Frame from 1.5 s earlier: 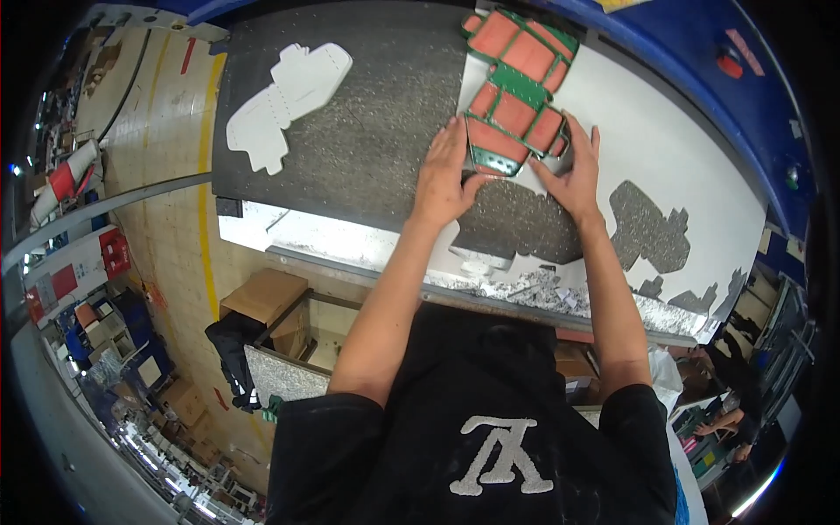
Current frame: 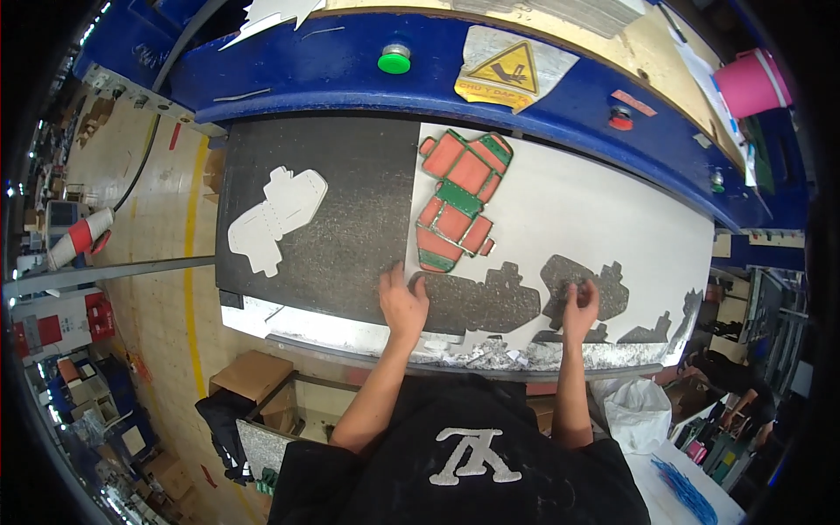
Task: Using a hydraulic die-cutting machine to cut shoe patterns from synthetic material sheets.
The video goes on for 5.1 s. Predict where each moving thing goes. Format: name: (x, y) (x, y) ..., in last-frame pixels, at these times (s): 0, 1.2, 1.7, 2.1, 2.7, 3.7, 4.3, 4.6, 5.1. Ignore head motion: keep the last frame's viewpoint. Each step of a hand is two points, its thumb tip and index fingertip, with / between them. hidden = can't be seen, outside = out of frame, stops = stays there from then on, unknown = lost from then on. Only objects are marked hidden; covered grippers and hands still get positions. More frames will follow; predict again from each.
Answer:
large white sheet with cutouts: (571, 230) (572, 257) (578, 240) (565, 253) (571, 229) stops
left hand: (419, 280)/(400, 264) (376, 279)/(380, 287) (386, 270)/(382, 272) (383, 279)/(380, 279) (441, 272)/(410, 218) (430, 284)/(412, 230) (422, 288)/(415, 240) (428, 288)/(417, 237) (431, 289)/(417, 239)
right hand: (570, 285)/(585, 281) (601, 314)/(626, 317) (640, 304)/(635, 321) (638, 308)/(631, 328) (472, 256)/(499, 218) (488, 276)/(523, 235) (481, 290)/(513, 245) stops

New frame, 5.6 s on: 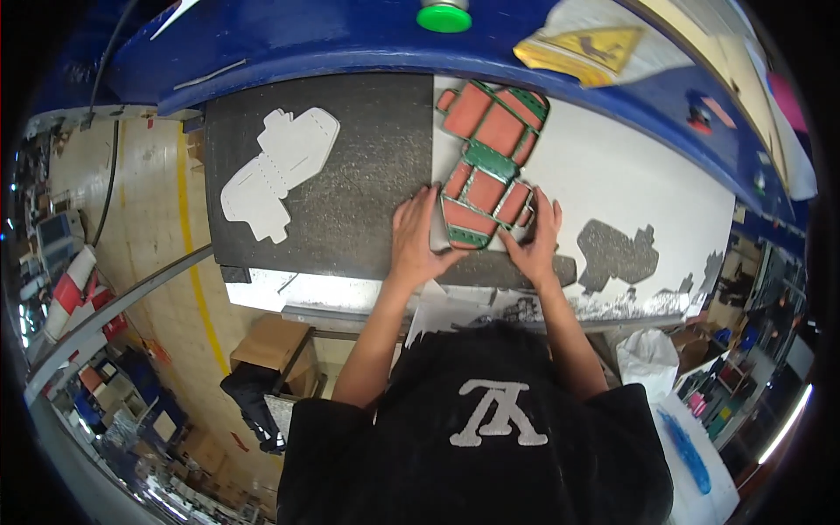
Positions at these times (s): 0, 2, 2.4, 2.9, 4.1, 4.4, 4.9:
dark sliding cutting table: (466, 197) (466, 197) (466, 197) (466, 197) (508, 224) (488, 215) (498, 215)
left hand: (465, 249)/(435, 187) (466, 247)/(436, 189) (467, 246)/(437, 189) (447, 236)/(422, 190) (403, 316)/(383, 303) (420, 316)/(400, 296) (433, 304)/(408, 286)

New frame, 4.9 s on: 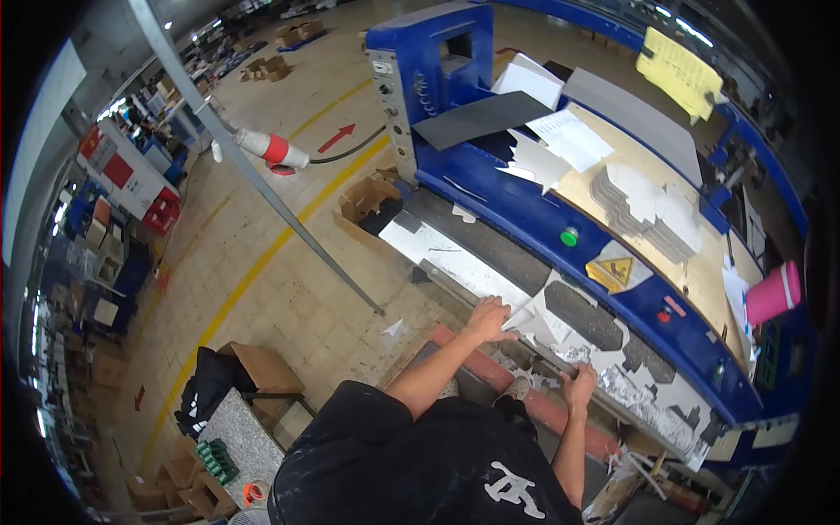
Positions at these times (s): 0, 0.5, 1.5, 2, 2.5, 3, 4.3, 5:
green and orange cutting die: hidden (569, 300) (565, 307) (570, 318) (562, 369) (580, 400) (605, 393) (605, 393)
dark sliding cutting table: (564, 312) (542, 344) stops
left hand: (514, 334)/(505, 316) (528, 297)/(520, 293) (524, 318)/(516, 294) (524, 320)/(518, 297) (522, 320)/(519, 301) (538, 332)/(531, 305) (536, 325)/(532, 310) (542, 325)/(532, 319)
right hand: (562, 374)/(574, 369) (563, 324)/(586, 319) (544, 322)/(571, 307) (567, 350)/(582, 319) (552, 416)/(571, 393) (568, 446)/(591, 430) (540, 336)/(532, 339) (539, 341)/(535, 332)

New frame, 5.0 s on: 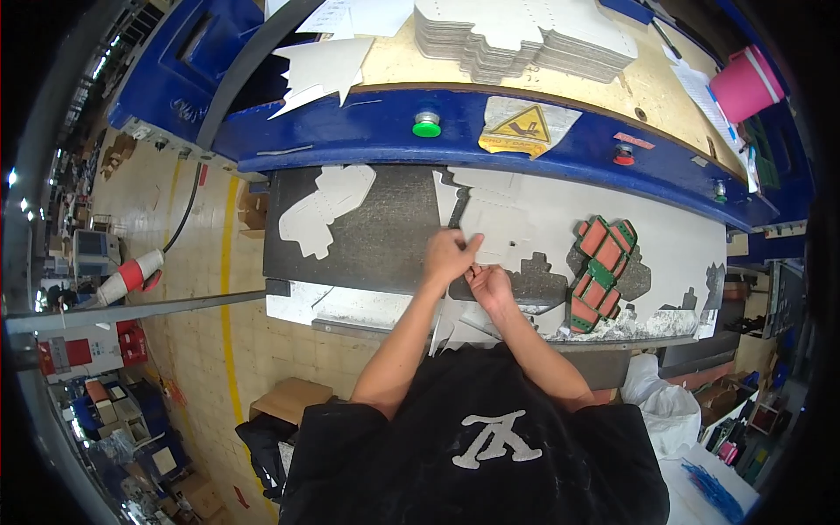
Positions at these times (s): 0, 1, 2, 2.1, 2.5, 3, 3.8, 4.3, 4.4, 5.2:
green and orange cutting die: (601, 274) (595, 266) (557, 211) (553, 197) (547, 197) (548, 200) (550, 205) (550, 202) (550, 196) (553, 212)
large white sheet with cutouts: (564, 230) (564, 230) (564, 230) (564, 230) (564, 230) (606, 247) (598, 227) stops
white die-cut pattern piece: (496, 217) (328, 221) stops
left hand: (478, 237)/(463, 233) (494, 311)/(480, 280) (531, 266)/(521, 228) (536, 258)/(521, 222) (519, 347)/(514, 332) (499, 352)/(505, 342) (503, 358)/(504, 353) (526, 264)/(516, 228) (527, 259)/(515, 225) (546, 276)/(522, 228)
right hand: (490, 248)/(479, 241) (572, 263)/(621, 222) (568, 267)/(585, 227) (569, 252)/(585, 212) (548, 251)/(581, 213) unknown

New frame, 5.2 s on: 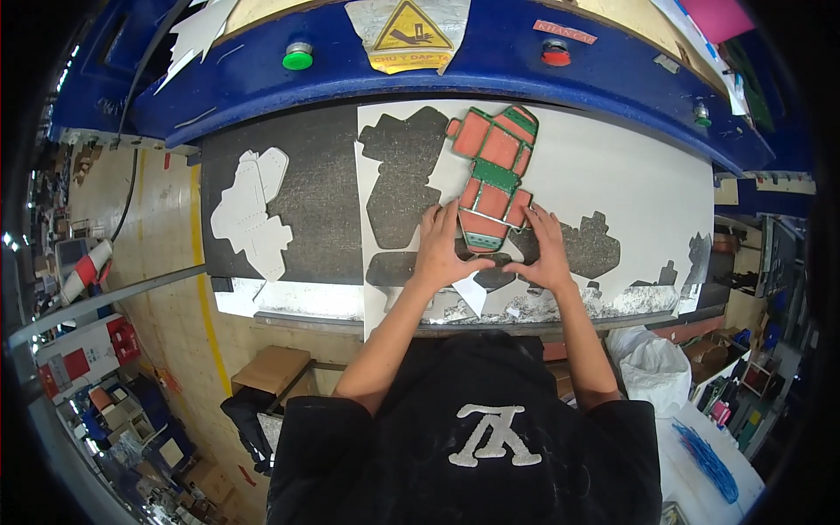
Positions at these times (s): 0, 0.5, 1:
left hand: (486, 254)/(454, 200) (461, 236)/(442, 204) (459, 235)/(446, 212)
right hand: (509, 257)/(537, 202) (499, 226)/(521, 183) (510, 225)/(525, 179)

